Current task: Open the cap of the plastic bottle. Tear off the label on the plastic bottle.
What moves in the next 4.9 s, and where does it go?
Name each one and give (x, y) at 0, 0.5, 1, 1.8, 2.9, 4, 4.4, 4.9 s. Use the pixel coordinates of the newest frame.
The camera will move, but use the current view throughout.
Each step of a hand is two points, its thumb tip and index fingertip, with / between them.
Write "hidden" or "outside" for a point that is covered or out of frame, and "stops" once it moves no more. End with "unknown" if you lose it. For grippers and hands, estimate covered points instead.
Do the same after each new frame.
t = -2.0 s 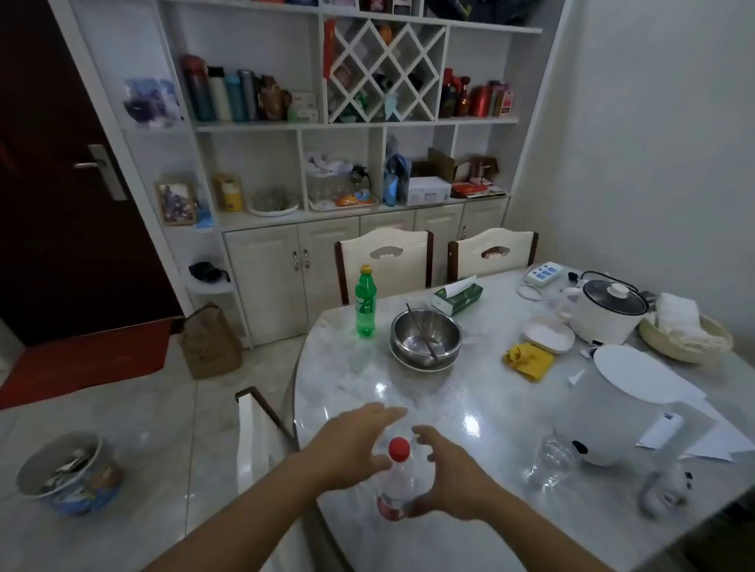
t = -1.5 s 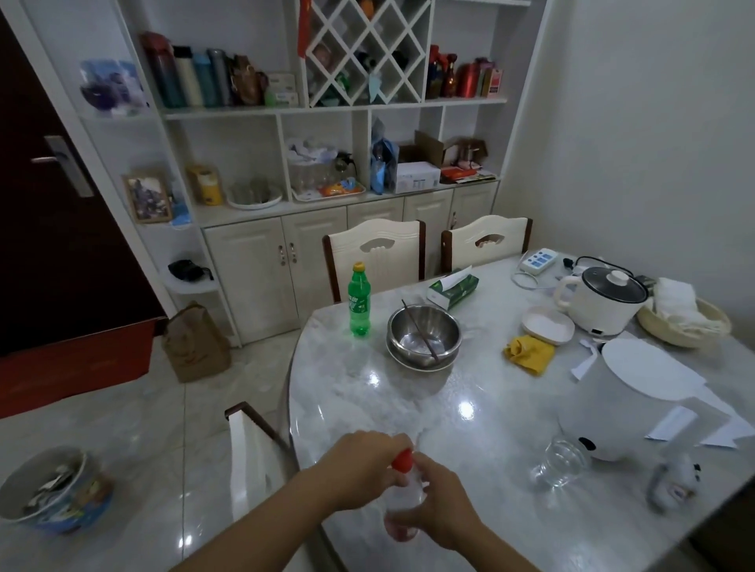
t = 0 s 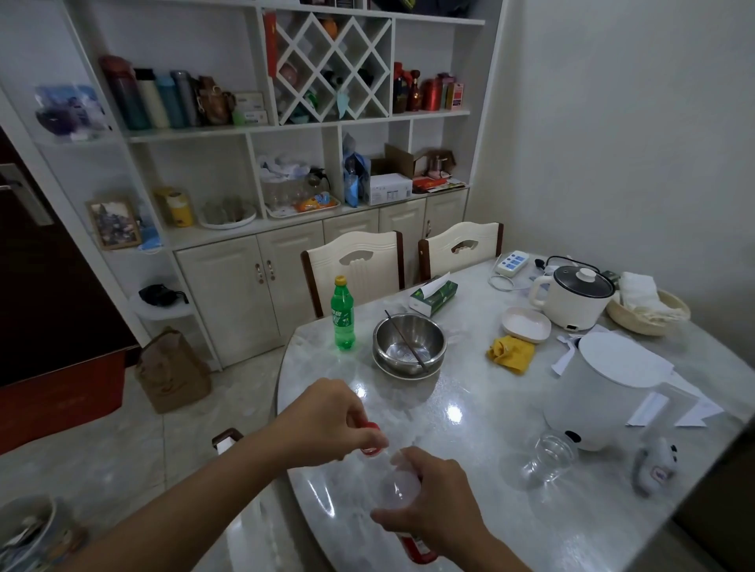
clear plastic bottle with red and white label: (401, 502) (405, 506) (419, 496) (437, 488) (416, 488) (415, 516) (408, 500) (412, 505)
red bottle cap: (370, 436) (373, 434) (358, 418) (366, 507) (372, 500) stops
left hand: (389, 436)/(368, 430) (384, 440)/(392, 412) (372, 432)/(364, 423) (368, 520)/(370, 502) (424, 455)/(415, 437) (420, 495)/(413, 485) (411, 490)/(406, 478) (416, 499)/(408, 471)
right hand: (368, 517)/(389, 460) (370, 520)/(392, 466) (389, 509)/(412, 464) (409, 502)/(431, 458) (406, 463)/(408, 441) (405, 495)/(407, 462) (407, 535)/(405, 518) (412, 541)/(408, 523)

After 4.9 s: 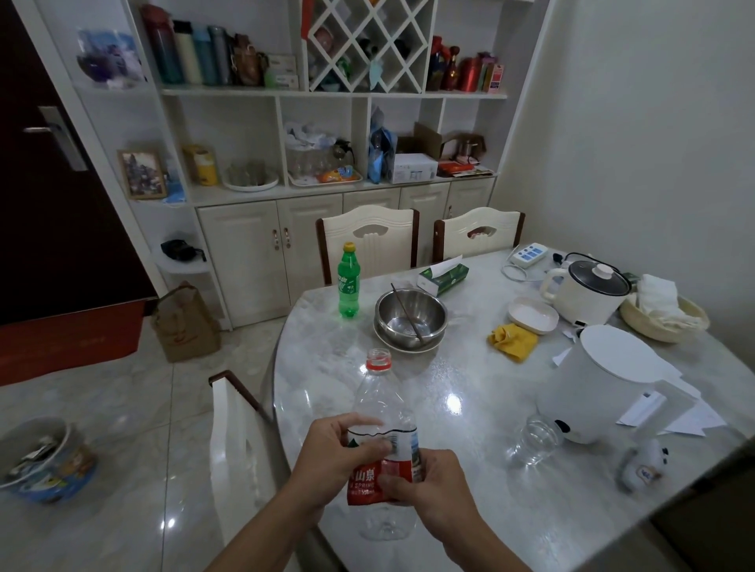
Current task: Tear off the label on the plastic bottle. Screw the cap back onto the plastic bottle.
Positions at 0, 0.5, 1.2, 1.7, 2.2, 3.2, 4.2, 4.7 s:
clear plastic bottle with red and white label: (383, 452) (403, 458) (415, 459) (401, 468) (396, 479) (374, 497) (364, 494) (266, 462)
red bottle cap: (349, 448) (349, 448) (350, 445) (359, 372) (369, 374) (352, 395) (350, 387) (181, 358)
left hand: (388, 447)/(385, 421) (337, 459)/(331, 435) (355, 458)/(354, 454) (362, 380)/(365, 381) (371, 387)/(379, 372) (361, 407)/(377, 390) (351, 381)/(363, 396) (214, 362)/(236, 376)
right hand: (379, 485)/(377, 466) (396, 490)/(398, 475) (405, 486)/(408, 474) (392, 512)/(392, 498) (391, 505)/(398, 506) (371, 535)/(369, 515) (361, 541)/(347, 516) (278, 500)/(272, 496)

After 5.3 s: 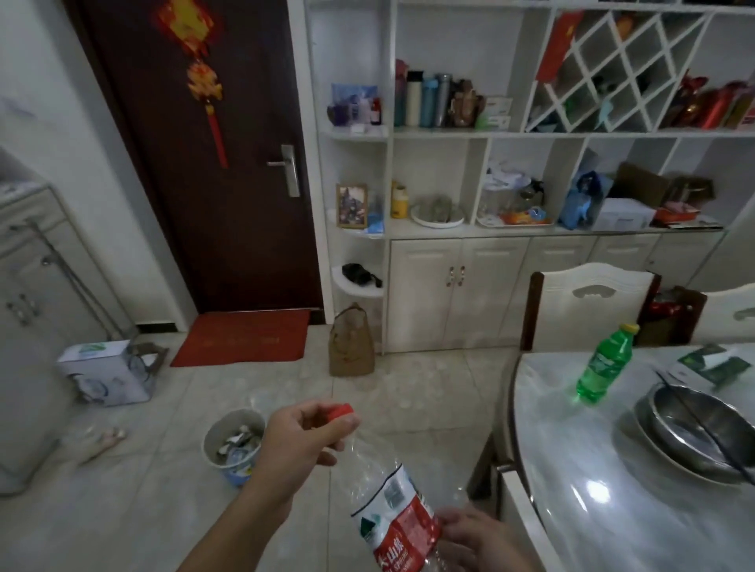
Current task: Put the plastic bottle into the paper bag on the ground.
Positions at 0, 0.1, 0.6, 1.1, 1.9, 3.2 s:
clear plastic bottle with red and white label: (390, 509) (367, 486) (339, 327) (331, 254) (337, 245) (344, 320)
red bottle cap: (341, 414) (319, 401) (319, 283) (315, 222) (330, 236) hidden
left hand: (357, 420)/(349, 411) (332, 404)/(329, 400) (326, 291)/(324, 280) (322, 228)/(319, 218) (331, 238)/(331, 233) (338, 314)/(338, 315)
right hand: (440, 545)/(428, 535) (415, 527)/(407, 522) (357, 347)/(356, 337) (348, 273)/(345, 267) (344, 250)/(342, 249) (345, 318)/(348, 320)

